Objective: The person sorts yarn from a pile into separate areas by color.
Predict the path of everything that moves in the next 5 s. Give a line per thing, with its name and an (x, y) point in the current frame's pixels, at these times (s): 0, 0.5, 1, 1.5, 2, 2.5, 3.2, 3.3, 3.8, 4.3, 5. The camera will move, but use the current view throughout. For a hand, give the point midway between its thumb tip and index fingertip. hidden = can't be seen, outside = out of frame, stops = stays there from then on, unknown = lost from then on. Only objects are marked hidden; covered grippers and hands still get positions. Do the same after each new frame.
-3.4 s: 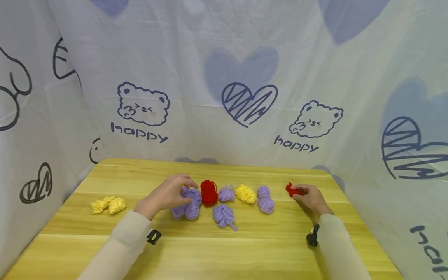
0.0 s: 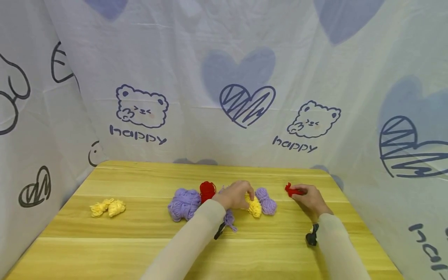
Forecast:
yellow yarn bundle: (254, 206) (251, 204) (242, 202) (234, 200) (228, 198) (219, 196) (207, 190) (205, 190) (193, 186) (179, 185) (162, 187)
left hand: (248, 201) (245, 198) (237, 197) (229, 196) (224, 195) (215, 193) (203, 188) (201, 188) (190, 186) (177, 184) (161, 186)

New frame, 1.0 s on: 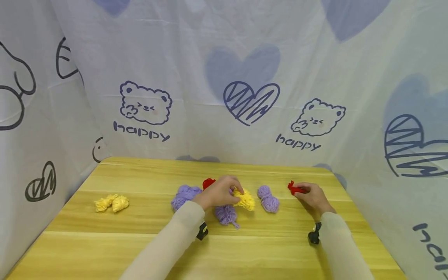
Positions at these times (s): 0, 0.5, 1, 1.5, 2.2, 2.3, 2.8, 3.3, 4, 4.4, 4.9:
yellow yarn bundle: (245, 200) (237, 198) (231, 196) (223, 193) (211, 187) (208, 187) (196, 184) (183, 182) (166, 184) (156, 188) (149, 192)
left hand: (240, 195) (232, 194) (227, 192) (218, 190) (207, 185) (204, 185) (193, 183) (180, 181) (164, 183) (155, 186) (149, 189)

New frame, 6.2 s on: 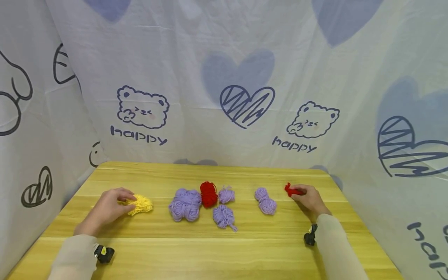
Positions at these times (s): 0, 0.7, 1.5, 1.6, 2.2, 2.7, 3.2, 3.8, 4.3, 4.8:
left hand: (140, 201) (135, 203) (134, 203) (134, 203) (133, 203) (133, 203) (136, 198) (149, 197) (160, 196) (168, 195)

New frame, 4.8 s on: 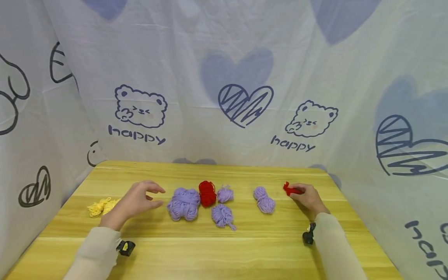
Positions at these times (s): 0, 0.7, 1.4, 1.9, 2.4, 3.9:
left hand: (166, 194) (180, 193) (187, 197) stops

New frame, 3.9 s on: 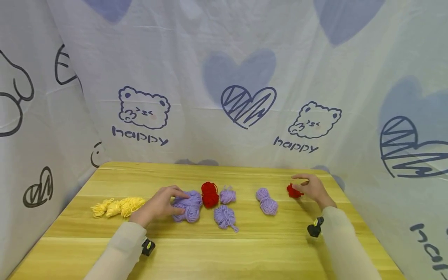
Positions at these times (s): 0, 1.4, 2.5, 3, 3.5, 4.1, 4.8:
larger red yarn ball: (210, 194) (210, 194) (209, 196) (209, 195) (209, 195) (215, 186) (253, 176)
right hand: (286, 180) (222, 185) (207, 197) (206, 196) (205, 196) (214, 187) (248, 178)

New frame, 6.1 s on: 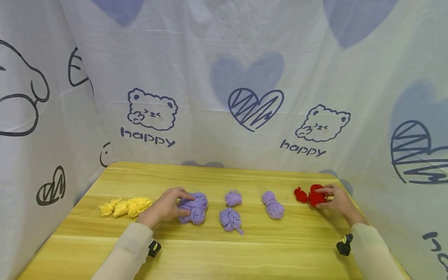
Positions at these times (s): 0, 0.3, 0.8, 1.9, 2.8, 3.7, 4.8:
large purple yarn bundle: (193, 208) (193, 208) (193, 208) (194, 208) (193, 205) (199, 199) (198, 199)
left hand: (194, 203) (194, 203) (194, 203) (194, 205) (190, 203) (197, 196) (197, 194)

